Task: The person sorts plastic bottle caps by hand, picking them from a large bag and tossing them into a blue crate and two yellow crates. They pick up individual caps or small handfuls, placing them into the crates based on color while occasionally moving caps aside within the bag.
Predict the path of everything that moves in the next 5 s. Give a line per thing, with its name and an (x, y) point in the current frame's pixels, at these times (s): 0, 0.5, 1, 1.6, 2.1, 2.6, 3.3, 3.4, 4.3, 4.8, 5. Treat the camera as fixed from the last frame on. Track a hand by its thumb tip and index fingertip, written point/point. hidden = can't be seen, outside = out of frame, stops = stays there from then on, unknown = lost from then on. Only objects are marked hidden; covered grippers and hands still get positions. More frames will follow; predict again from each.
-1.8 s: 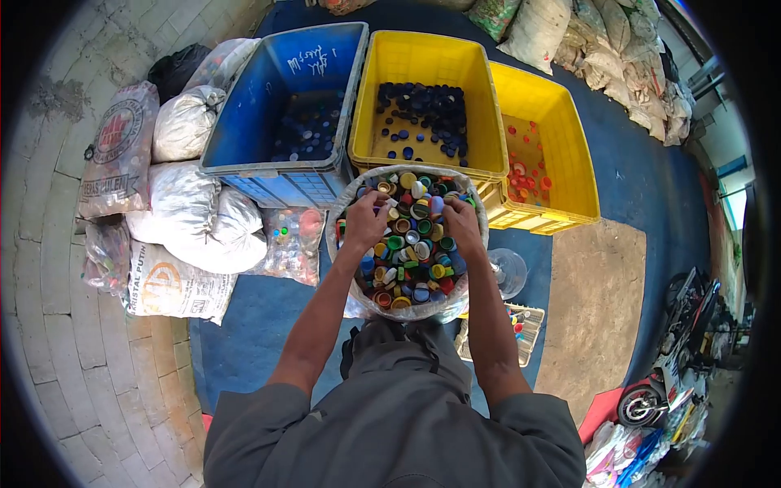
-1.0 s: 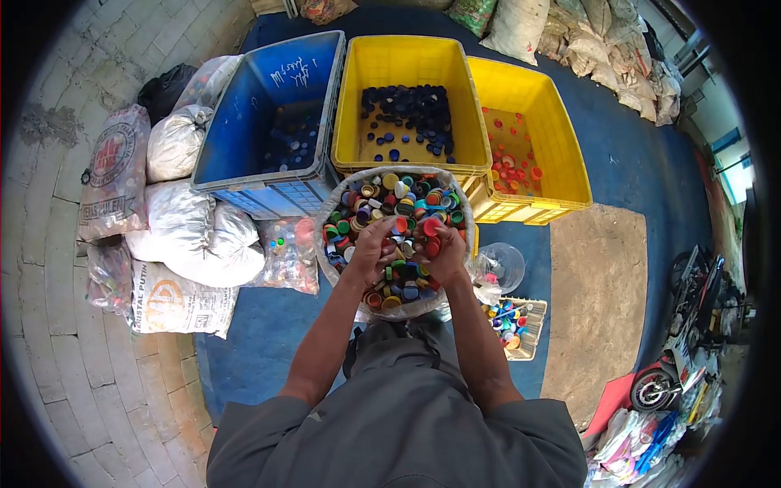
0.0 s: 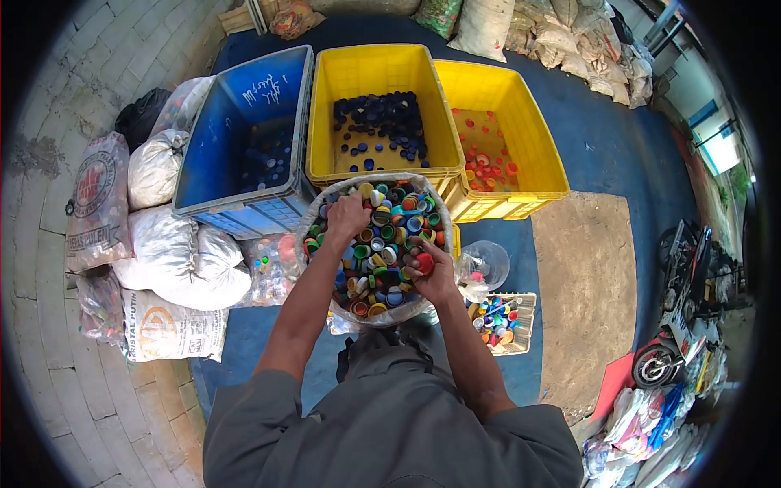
handful of red bottle caps: (425, 262) hidden hidden hidden hidden hidden (424, 244) (426, 240) (517, 172) hidden hidden
handful of red bottle caps: hidden (368, 205) (341, 244) (383, 221) (382, 246) (378, 254) (373, 245) (382, 241) (500, 165) hidden hidden
left hand: (367, 210)/(359, 201) (369, 207)/(360, 198) (340, 227)/(348, 233) (402, 215)/(397, 212) (384, 215)/(403, 226) (378, 229)/(390, 240) (366, 238)/(375, 225) (378, 239)/(386, 221) (505, 163)/(505, 161) (498, 157)/(500, 152) (428, 168)/(432, 165)
right hand: (427, 242)/(415, 238) (426, 226)/(420, 230) (421, 202)/(402, 198) (407, 221)/(404, 204) (402, 242)/(401, 220) (393, 252)/(390, 230) (432, 226)/(413, 224) (440, 239)/(424, 223) (519, 176)/(519, 168) (521, 171)/(520, 165) (498, 191)/(499, 181)

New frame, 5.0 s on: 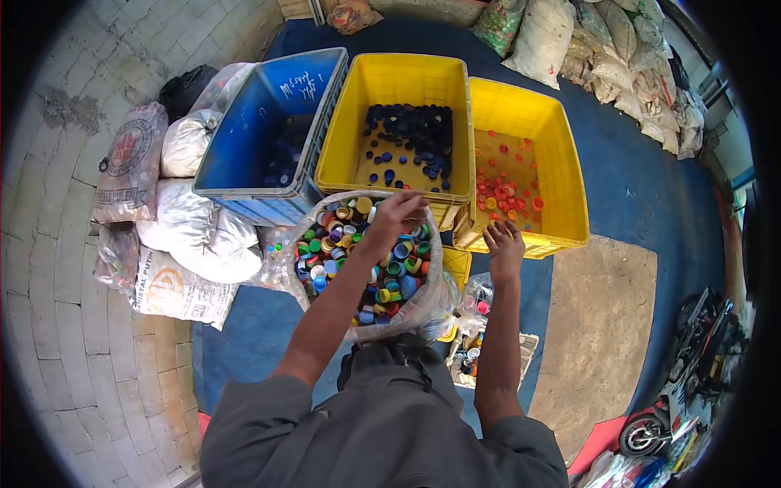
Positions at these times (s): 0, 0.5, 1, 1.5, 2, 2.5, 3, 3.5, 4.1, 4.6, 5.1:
handful of light blue bottle caps: hidden hidden (326, 266) (327, 268) (306, 271) (311, 271) (316, 271) (294, 270) (307, 277) (317, 283) (305, 281)
handful of light blue bottle caps: hidden hidden hidden hidden hidden (394, 260) hidden hidden (386, 299) (420, 302) hidden
left hand: (414, 197)/(423, 194) (329, 257)/(327, 248) (323, 274)/(321, 260) (331, 276)/(326, 254) (315, 274)/(316, 269) (338, 281)/(331, 272) (312, 259)/(322, 254) (312, 266)/(308, 269) (321, 291)/(324, 280) (318, 290)/(318, 275) (311, 278)/(309, 274)
right hand: (498, 231)/(504, 220) (418, 246)/(417, 235) (382, 256)/(378, 243) (388, 249)/(394, 239) (389, 252)/(395, 243) (392, 270)/(391, 261) (383, 276)/(388, 280) (355, 320)/(373, 318) (396, 300)/(388, 298) (434, 285)/(423, 287) (388, 285)/(388, 288)

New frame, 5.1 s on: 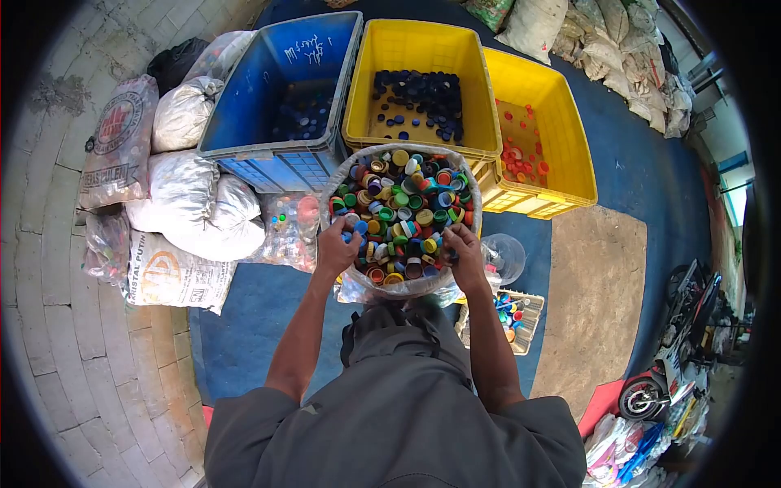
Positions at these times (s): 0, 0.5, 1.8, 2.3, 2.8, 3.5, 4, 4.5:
handful of light blue bottle caps: (348, 235) (325, 238) (354, 225) (313, 185) (283, 116) hidden hidden hidden
handful of light blue bottle caps: hidden hidden (412, 222) (358, 179) (310, 111) hidden hidden hidden
left hand: (354, 232)/(351, 228) (321, 240)/(328, 220) (346, 215)/(350, 202) (298, 168)/(306, 171) (262, 105)/(288, 106) (359, 175)/(365, 174) (378, 210)/(376, 208) (375, 217)/(373, 215)
right hand: (448, 230)/(447, 234) (376, 250)/(377, 245) (421, 218)/(407, 200) (357, 191)/(352, 168) (312, 120)/(311, 113) (441, 182)/(447, 166) (444, 194)/(444, 182) (429, 195)/(430, 183)

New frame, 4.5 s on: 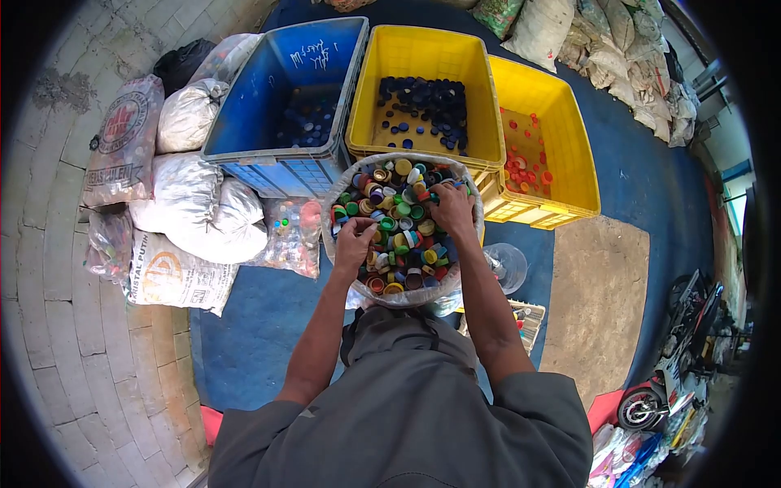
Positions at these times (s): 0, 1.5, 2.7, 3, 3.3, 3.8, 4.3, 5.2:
handful of red bottle caps: hidden hidden (370, 232) (371, 246) (380, 246) (394, 246) (409, 246) (430, 240)
left hand: (376, 227)/(374, 224) (404, 216)/(405, 212) (366, 217)/(374, 216) (372, 225)/(377, 221) (394, 235)/(393, 231) (414, 239)/(413, 237) (428, 239)/(427, 238) (433, 226)/(441, 226)
right hand: (431, 205)/(433, 193) (404, 230)/(411, 207) (429, 210)/(437, 202) (437, 199)/(443, 196) (460, 204)/(468, 194) (475, 237)/(471, 221) (472, 233)/(470, 217) (440, 246)/(442, 225)

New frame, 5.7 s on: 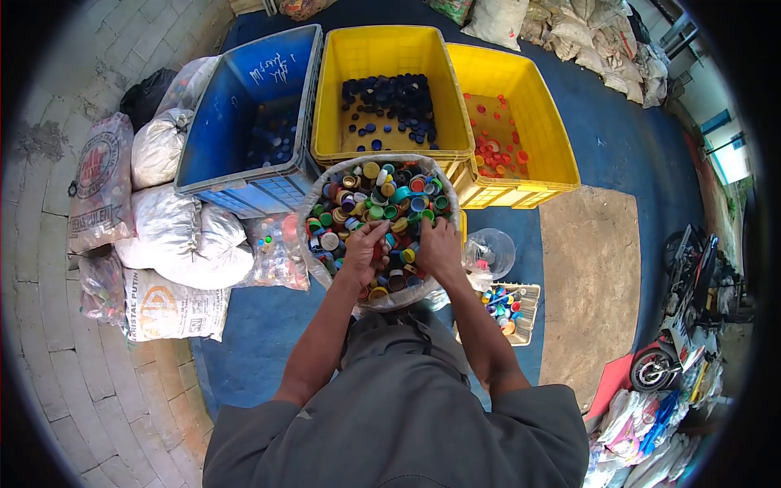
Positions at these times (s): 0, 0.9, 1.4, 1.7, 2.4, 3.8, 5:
handful of red bottle caps: hidden hidden hidden hidden (439, 236) (435, 215) (434, 237)
left hand: (384, 224)/(387, 225) (381, 236)/(369, 223) (384, 243)/(378, 242) (384, 249)/(382, 242) (389, 243)/(388, 231) (381, 229)/(385, 223) (378, 234)/(389, 210)
right hand: (429, 243)/(426, 221) (422, 217)/(423, 208) (437, 238)/(432, 229) (437, 237)/(435, 231) (442, 220)/(434, 223) (438, 203)/(431, 209) (435, 243)/(431, 222)

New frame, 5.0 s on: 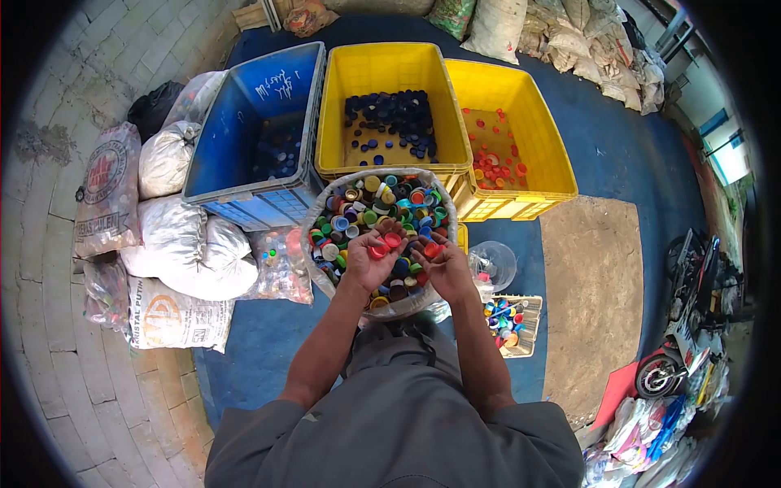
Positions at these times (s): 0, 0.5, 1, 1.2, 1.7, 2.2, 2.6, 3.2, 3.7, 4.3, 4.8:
handful of red bottle caps: (384, 246) (478, 195) (522, 160) hidden hidden hidden hidden hidden hidden hidden hidden
handful of red bottle caps: (433, 246) (508, 207) (530, 166) hidden hidden hidden hidden hidden hidden hidden hidden
large light blue cap: (427, 250) (427, 250) (427, 250) (427, 250) (427, 250) (427, 250) (427, 250) (400, 239) (357, 264) (382, 259) hidden
left hand: (379, 244)/(389, 221) (481, 189)/(483, 183) (505, 139)/(505, 148) (467, 137)/(480, 137) (343, 250)/(341, 244) (369, 259)/(364, 241) (406, 256)/(416, 235) (412, 249)/(401, 219) (341, 245)/(358, 247) (402, 254)/(398, 257) (427, 259)/(407, 252)
right hand: (434, 252)/(430, 233) (503, 211)/(506, 198) (533, 172)/(531, 166) (532, 188)/(530, 180) (447, 243)/(450, 232) (425, 227)/(430, 214) (469, 240)/(466, 228) (450, 235)/(454, 228) (429, 222)/(432, 212) (437, 233)/(444, 239) (442, 237)/(444, 232)

